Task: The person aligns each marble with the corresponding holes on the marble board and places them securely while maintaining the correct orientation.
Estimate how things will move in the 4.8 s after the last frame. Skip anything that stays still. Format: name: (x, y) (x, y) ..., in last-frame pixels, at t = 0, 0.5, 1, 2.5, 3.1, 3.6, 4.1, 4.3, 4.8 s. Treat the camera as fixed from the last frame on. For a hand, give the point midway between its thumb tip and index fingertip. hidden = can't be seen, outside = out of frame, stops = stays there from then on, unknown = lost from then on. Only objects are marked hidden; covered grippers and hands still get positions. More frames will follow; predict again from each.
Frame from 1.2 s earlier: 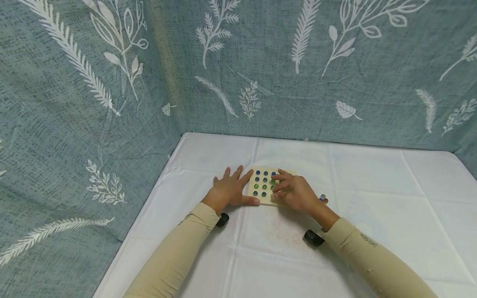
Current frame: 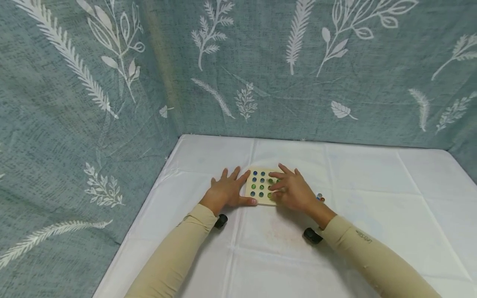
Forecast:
dark blue glass marble: (318, 199) (318, 199) (317, 199) (306, 196) (296, 194) (289, 193) (285, 193) (282, 194) (279, 195)
right hand: (261, 192) (288, 191) (304, 200) (293, 196) (284, 194) (278, 193) (274, 193) (271, 195) (268, 197)

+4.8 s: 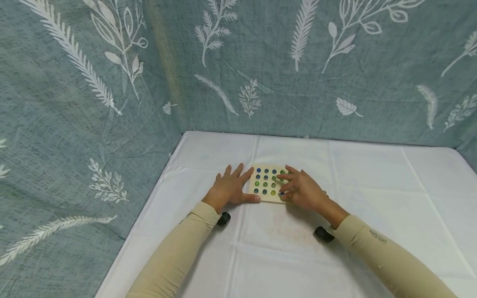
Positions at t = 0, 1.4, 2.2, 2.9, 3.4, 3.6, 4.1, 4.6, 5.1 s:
clear greenish glass marble: hidden hidden hidden (324, 193) (322, 191) (320, 191) (314, 189) (304, 187) (296, 186)
right hand: (270, 194) (270, 195) (299, 191) (314, 196) (307, 192) (306, 192) (300, 188) (291, 187) (284, 185)

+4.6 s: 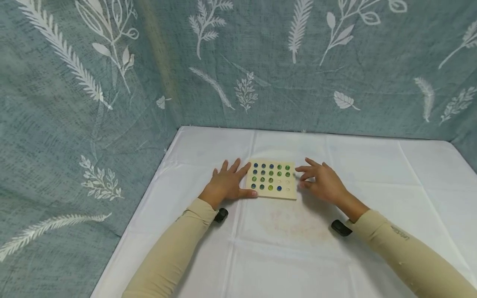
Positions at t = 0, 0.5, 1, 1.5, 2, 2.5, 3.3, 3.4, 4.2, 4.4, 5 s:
clear greenish glass marble: (302, 181) (294, 181) (286, 181) (281, 180) stops
right hand: (288, 182) (281, 181) (275, 181) (270, 180) (266, 179) (266, 181) (285, 180) (289, 180) (307, 190) stops

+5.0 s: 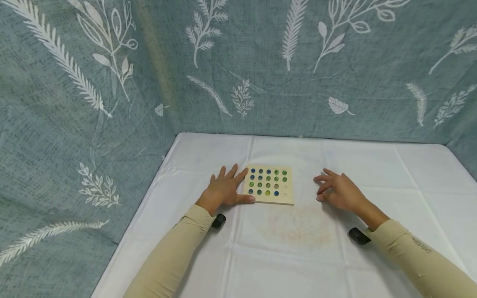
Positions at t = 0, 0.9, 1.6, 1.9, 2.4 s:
amber glass marble: (319, 195) (305, 190) (294, 188) (287, 188) hidden
right hand: (305, 197) (293, 190) (283, 187) (277, 187) unknown

